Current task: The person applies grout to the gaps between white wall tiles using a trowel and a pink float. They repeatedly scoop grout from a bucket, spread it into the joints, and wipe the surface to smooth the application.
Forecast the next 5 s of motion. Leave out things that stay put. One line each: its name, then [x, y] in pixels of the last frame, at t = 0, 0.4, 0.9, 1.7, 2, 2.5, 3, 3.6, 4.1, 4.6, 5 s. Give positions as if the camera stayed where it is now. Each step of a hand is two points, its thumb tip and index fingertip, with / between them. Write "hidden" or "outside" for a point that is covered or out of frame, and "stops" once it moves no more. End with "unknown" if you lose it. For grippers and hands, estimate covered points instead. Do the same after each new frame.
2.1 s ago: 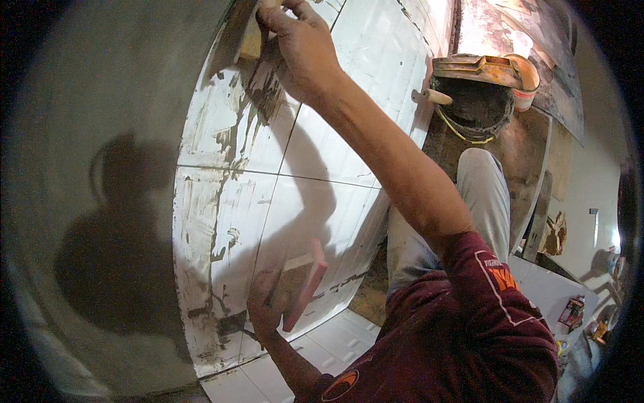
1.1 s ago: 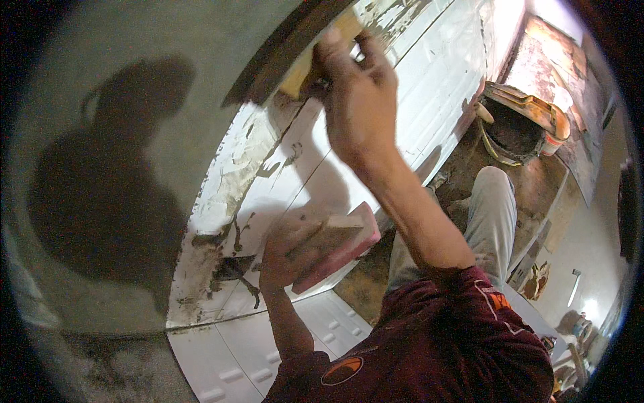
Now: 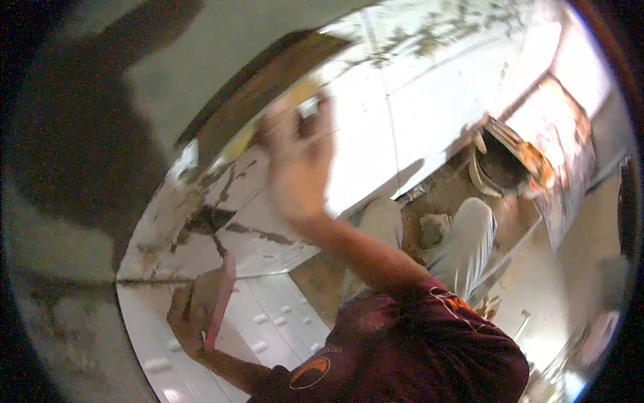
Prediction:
wooden trowel: [264, 101] [390, 23] [398, 22] [409, 21] [413, 13] [325, 40] [405, 128] [446, 200] [443, 197] [448, 192] [462, 174]
pink float: [216, 300] [209, 296] [207, 299] [206, 298] [207, 299] [202, 308] [251, 90] [220, 21] outside outside [226, 109]
left hand: [197, 298]/[191, 283] [195, 298]/[186, 283] [198, 308]/[189, 292] [187, 297]/[179, 283] [187, 296]/[178, 282] [184, 307]/[172, 293] [224, 130]/[195, 96] [200, 50]/[203, 24] outside outside [216, 158]/[176, 113]
right hand: [277, 105]/[299, 81] [446, 25]/[432, 16] [444, 3]/outside [457, 31]/[441, 17] [473, 12]/[449, 1] [377, 25]/[370, 25] [420, 142]/[420, 129] [454, 202]/[451, 199] [457, 201]/[454, 196] [455, 197]/[453, 189] [476, 172]/[467, 157]

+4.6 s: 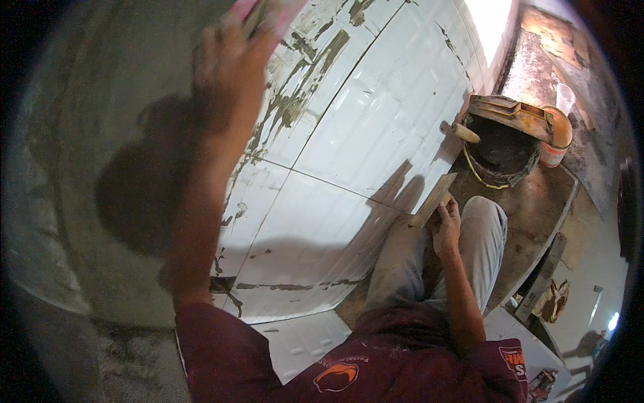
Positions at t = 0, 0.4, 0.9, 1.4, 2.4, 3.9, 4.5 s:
wooden trowel: [434, 199] [416, 186] [344, 83] [271, 111] [251, 68] [497, 152] [321, 114]
pink float: [267, 14] [182, 237] [297, 274] [297, 282] [288, 293] [316, 295] [320, 288]
left hand: [264, 49]/[263, 19] [186, 263]/[158, 250] [289, 281]/[277, 265] [288, 286]/[277, 269] [279, 297]/[266, 281] [311, 299]/[299, 279] [315, 294]/[304, 272]
right hand: [440, 202]/[440, 193] [429, 179]/[421, 164] [356, 80]/[355, 63] [277, 126]/[287, 97] [257, 83]/[276, 59] [499, 147]/[504, 150] [333, 121]/[338, 102]

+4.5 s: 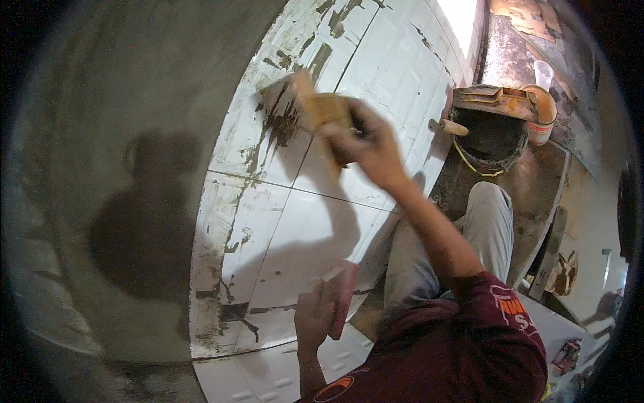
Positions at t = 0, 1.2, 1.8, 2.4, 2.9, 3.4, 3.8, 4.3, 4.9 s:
wooden trowel: [320, 121] [236, 102] [278, 78] [243, 79] [245, 182] [349, 150] [446, 158] [480, 157] [484, 138]
pink float: [338, 297] [330, 303] [238, 291] [211, 291] [150, 219] [179, 146] [215, 87] [188, 92] [160, 11]
left hand: [334, 303]/[319, 283] [324, 309]/[310, 292] [237, 309]/[212, 298] [210, 308]/[183, 303] [168, 255]/[132, 247] [242, 35]/[248, 8] [215, 109]/[223, 83] [188, 106]/[190, 77] [164, 32]/outside
right hand: [334, 127]/[335, 107] [253, 107]/[260, 82] [277, 80]/[291, 57] [257, 93]/[262, 70] [260, 194]/[264, 172] [359, 148]/[357, 136] [455, 154]/[446, 144] [483, 157]/[476, 147] [503, 143]/[500, 132]

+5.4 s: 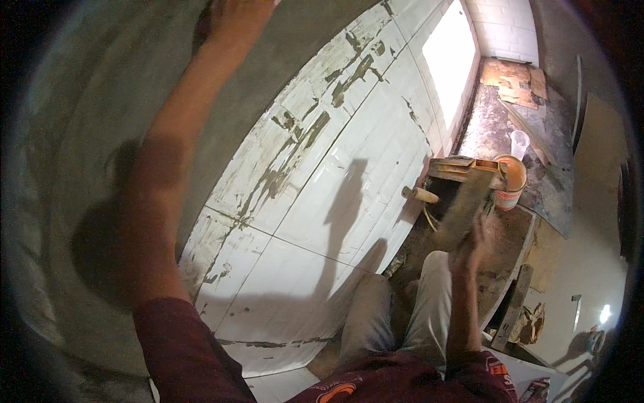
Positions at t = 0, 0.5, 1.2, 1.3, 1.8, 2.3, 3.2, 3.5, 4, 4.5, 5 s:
wooden trowel: [464, 210] [472, 219] [306, 104] [306, 97] [289, 106] [300, 75] [253, 146] [307, 73] [299, 75] [346, 232] [402, 261]
pink float: hidden hidden [147, 217] [148, 217] [152, 215] [146, 217] [145, 217] [145, 217] [147, 218] [204, 128] [284, 60]
left hand: [259, 11]/outside [247, 13]/outside [153, 240]/[142, 216] [145, 247]/[138, 225] [149, 245]/[144, 225] [146, 239]/[139, 219] [144, 240]/[135, 221] [148, 235]/[136, 214] [151, 238]/[135, 214] [208, 152]/[197, 126] [286, 68]/[297, 48]
right hand: [481, 221]/[481, 207] [484, 229]/[482, 217] [321, 102]/[311, 100] [319, 94]/[309, 93] [314, 77]/[301, 93] [320, 63]/[309, 73] [264, 134]/[264, 137] [319, 67]/[312, 73] [315, 66]/[311, 80] [352, 235]/[346, 236] [406, 262]/[406, 264]

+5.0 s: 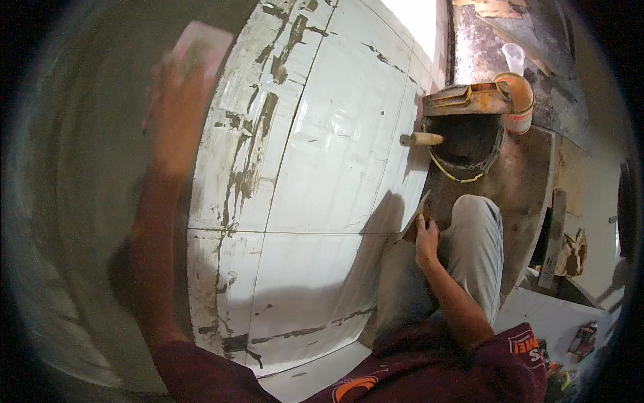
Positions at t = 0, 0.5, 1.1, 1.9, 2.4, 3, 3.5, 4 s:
wooden trowel: [417, 214] [409, 228] [406, 235] [413, 233] [417, 227] [422, 215] [412, 221] [420, 219]
pink float: [193, 65] [217, 11] outside [218, 14] [167, 61] [107, 98] [96, 119] [120, 74]
left hand: [199, 72]/[200, 47] [217, 25]/[220, 3] outside [207, 29]/[207, 8] [174, 82]/[169, 58] [117, 122]/[94, 98] [109, 136]/[94, 113] [126, 90]/[117, 70]
right hand: [420, 215]/[422, 215] [409, 222]/[417, 222] [409, 233]/[408, 231] [417, 233]/[413, 234] [426, 226]/[422, 226] [426, 214]/[429, 214] [426, 215]/[425, 216] [431, 216]/[427, 217]

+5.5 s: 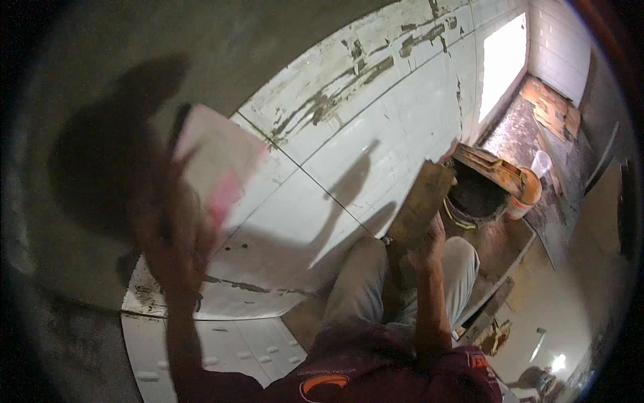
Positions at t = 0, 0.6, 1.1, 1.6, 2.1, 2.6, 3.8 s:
wooden trowel: [422, 205] [403, 282] [396, 291] [388, 283] [489, 194] outside [503, 104]
pink float: [213, 171] [378, 214] [403, 220] [410, 200] [410, 231] [378, 241] [255, 87]
left hand: [220, 211]/[195, 179] [351, 224]/[374, 211] [385, 223]/[387, 196] [393, 215]/[387, 187] [393, 240]/[396, 217] [368, 253]/[375, 236] [235, 134]/[215, 101]
right hand: [435, 213]/[430, 196] [410, 276]/[402, 268] [410, 279]/[410, 268] [394, 277]/[390, 269] [487, 203]/[500, 186] outside [510, 110]/[505, 98]

